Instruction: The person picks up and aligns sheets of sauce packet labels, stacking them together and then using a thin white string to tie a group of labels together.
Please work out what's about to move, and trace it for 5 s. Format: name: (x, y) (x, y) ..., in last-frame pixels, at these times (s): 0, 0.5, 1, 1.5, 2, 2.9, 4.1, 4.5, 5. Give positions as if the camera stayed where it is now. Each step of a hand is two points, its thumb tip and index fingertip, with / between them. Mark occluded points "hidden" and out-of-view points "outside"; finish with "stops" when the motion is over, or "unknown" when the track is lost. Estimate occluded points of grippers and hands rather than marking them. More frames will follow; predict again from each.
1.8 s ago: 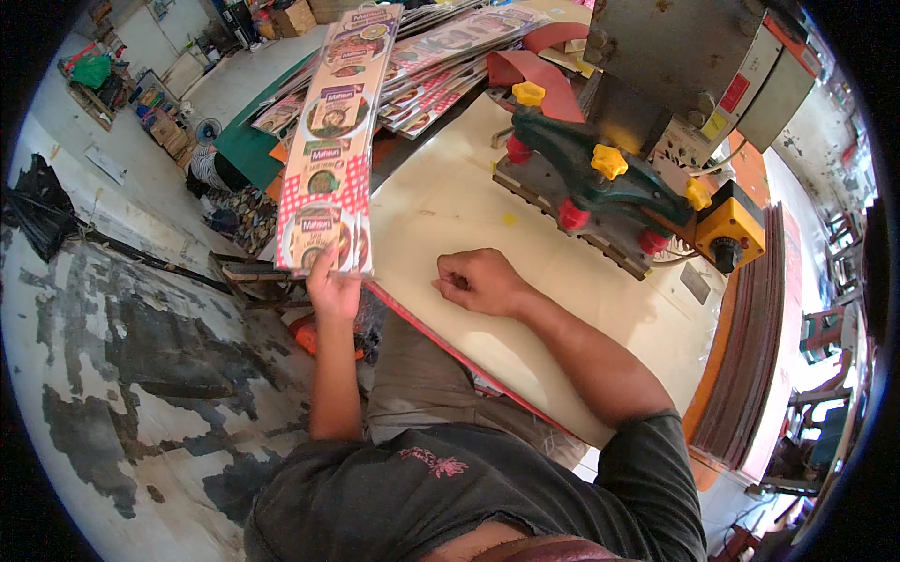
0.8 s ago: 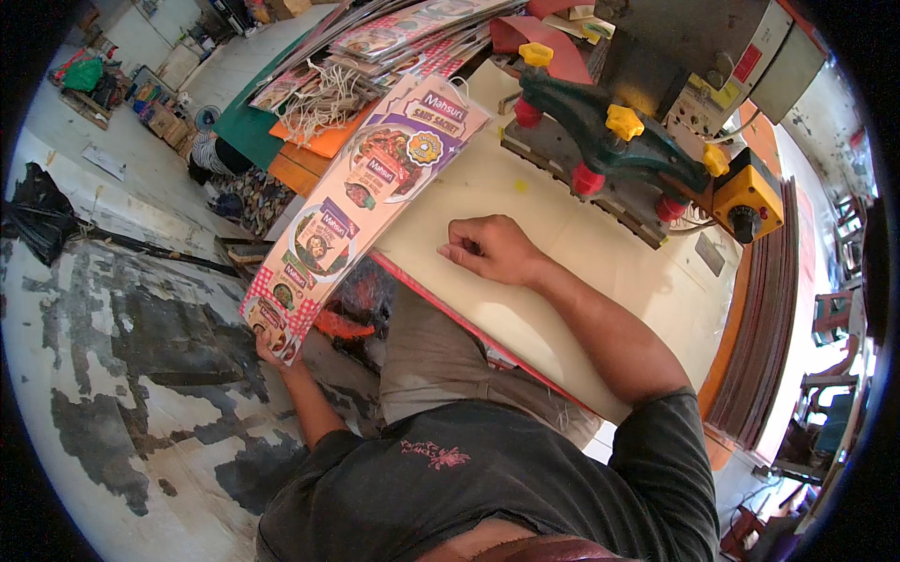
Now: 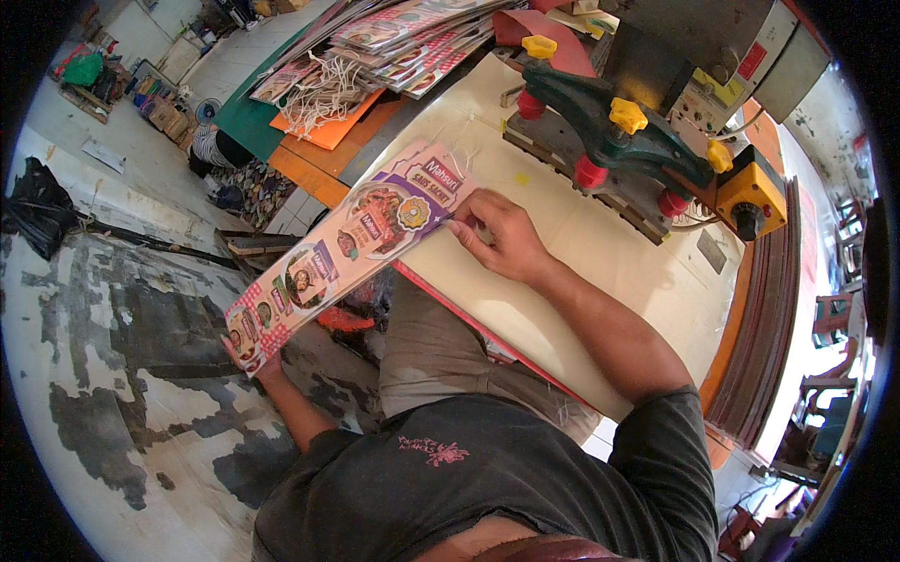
pink Mahsuri sauce label strip: (335, 256) (317, 246) (293, 246) (258, 272) (350, 249) (361, 201) (406, 125) (415, 125) (411, 131)
bunch of pink sauce label strips: (335, 253) (317, 241) (296, 239) (265, 269) (354, 252) (361, 203) (406, 125) (415, 125) (411, 131)
left hand: (224, 345)/(234, 314) (236, 317)/(243, 287) (263, 269)/(258, 260) (224, 260)/(232, 248) (325, 230)/(330, 221) (346, 172)/(351, 161) (397, 131)/(394, 113) (415, 135)/(405, 112) (426, 151)/(400, 114)
right hand: (456, 232)/(462, 219) (447, 240)/(450, 206) (443, 259)/(439, 237) (453, 225)/(454, 211) (463, 224)/(469, 219) (446, 242)/(434, 207) (440, 245)/(443, 231) (458, 283)/(453, 255) (683, 348)/(699, 311)

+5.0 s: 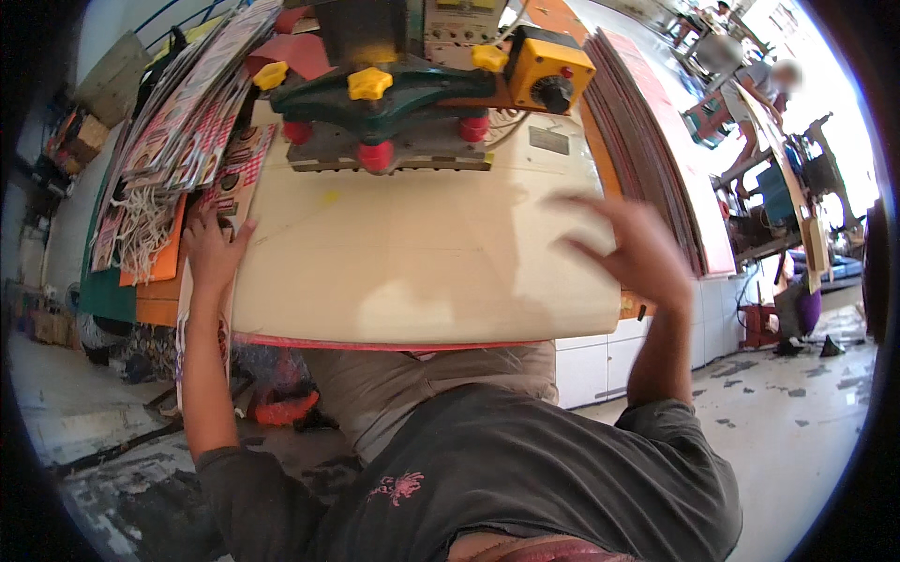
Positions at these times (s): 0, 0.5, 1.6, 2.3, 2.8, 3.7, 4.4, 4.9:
right hand: (567, 245)/(562, 203) (650, 179)/(710, 148) (549, 184)/(559, 156) (535, 141)/(545, 118) (535, 131)/(552, 121) (560, 86)/(565, 80) (539, 110)/(536, 96) (520, 142)/(539, 117)

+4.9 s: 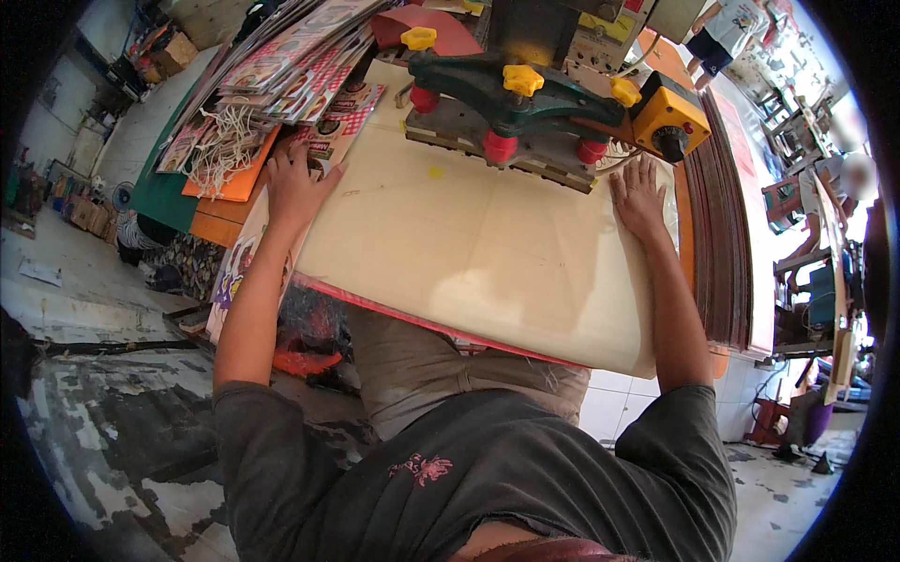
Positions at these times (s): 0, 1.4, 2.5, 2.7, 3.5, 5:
pink Mahsuri sauce label strip: (319, 157) (319, 157) (313, 159) (314, 161) (285, 197) (253, 268)
left hand: (342, 170)/(303, 146) (345, 160)/(307, 135) (345, 167)/(312, 130) (342, 169)/(313, 131) (318, 202)/(297, 155) (246, 223)/(234, 241)
right hand: (614, 176)/(635, 156) (618, 191)/(637, 171) (616, 191)/(632, 169) (617, 193)/(633, 170) (613, 193)/(630, 170) (619, 203)/(634, 178)

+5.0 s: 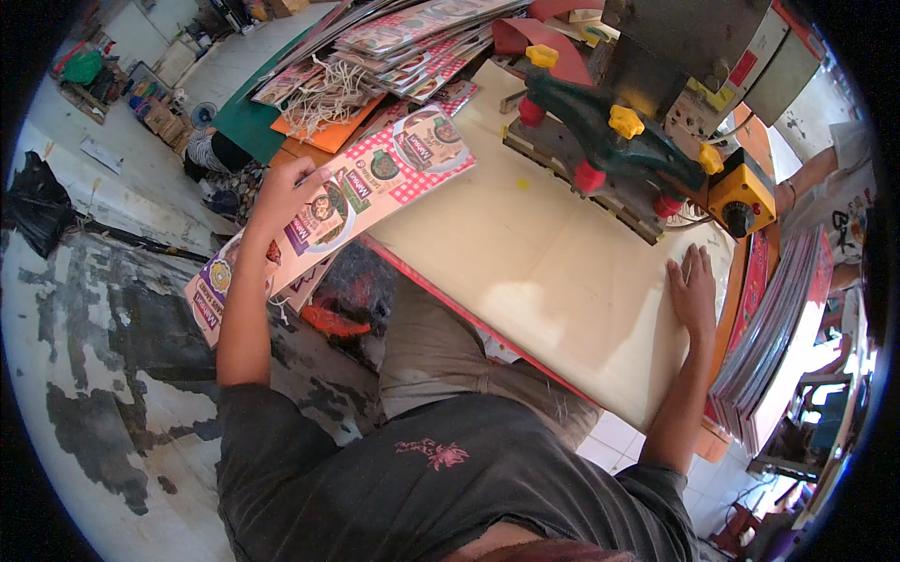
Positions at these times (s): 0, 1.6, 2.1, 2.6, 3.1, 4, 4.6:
pink Mahsuri sauce label strip: (323, 215) (461, 318) (464, 319) (475, 324) (474, 330) (469, 319) (485, 312)
left hand: (330, 173)/(313, 185) (437, 284)/(416, 289) (449, 282)/(426, 288) (463, 287)/(442, 294) (462, 295)/(441, 297) (470, 277)/(480, 253) (487, 272)/(489, 246)
right hand: (676, 263)/(696, 244) (621, 296)/(637, 233) (615, 293)/(626, 242) (623, 280)/(618, 262) (627, 269)/(614, 298) (595, 306)/(597, 275) (574, 286)/(590, 236)

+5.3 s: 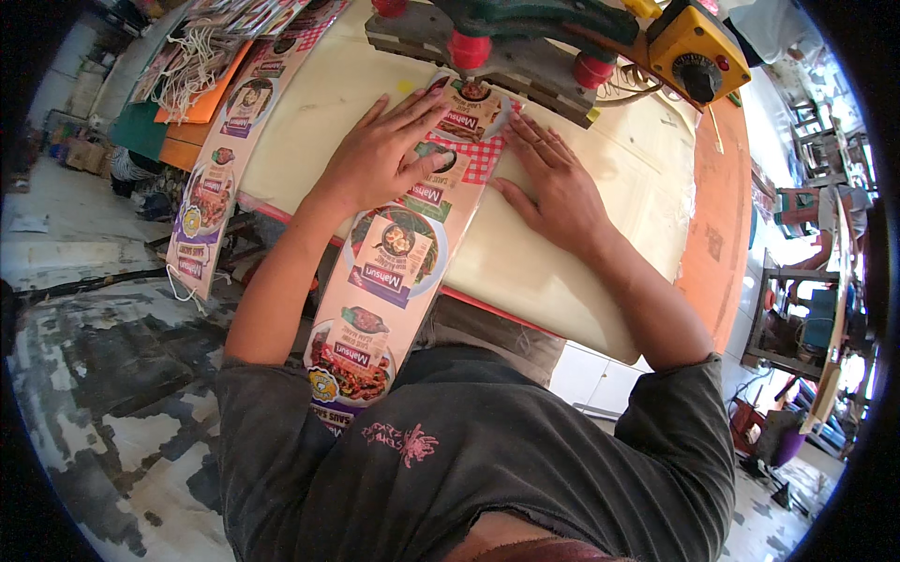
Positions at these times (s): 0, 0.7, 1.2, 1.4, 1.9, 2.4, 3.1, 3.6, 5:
left hand: (438, 158)/(448, 104) (443, 159)/(453, 103) (445, 161)/(453, 103) (444, 163)/(452, 104) (444, 159)/(452, 104) (443, 158)/(449, 104) (441, 156)/(450, 101) (429, 149)/(435, 125) (426, 159)/(435, 146)
right hand: (503, 183)/(516, 126) (506, 181)/(517, 127) (510, 180)/(516, 126) (509, 182)/(516, 128) (508, 182)/(517, 129) (508, 182)/(514, 129) (507, 181)/(512, 125) (494, 217)/(473, 180) (490, 230)/(465, 195)

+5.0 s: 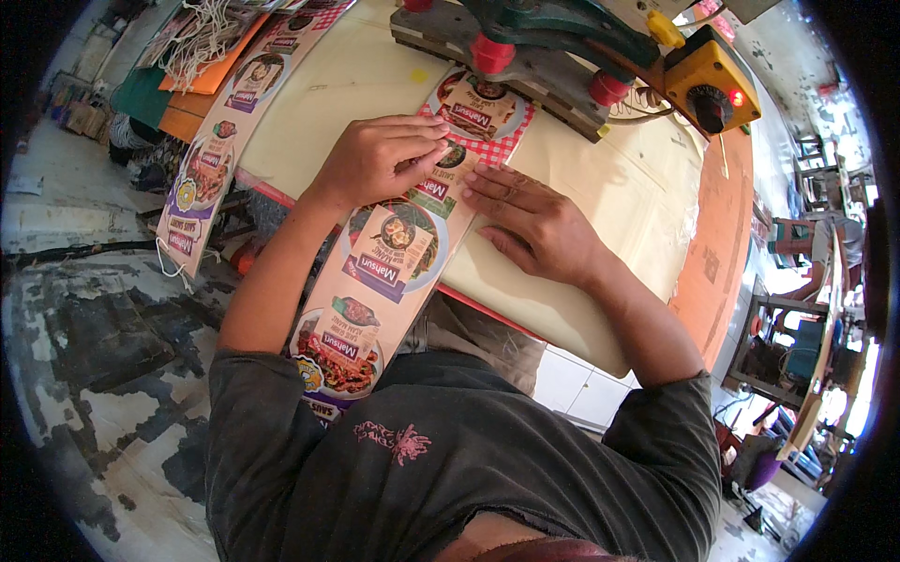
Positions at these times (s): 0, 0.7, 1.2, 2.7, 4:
pink Mahsuri sauce label strip: (399, 236) (398, 237) hidden (398, 237) (410, 257)

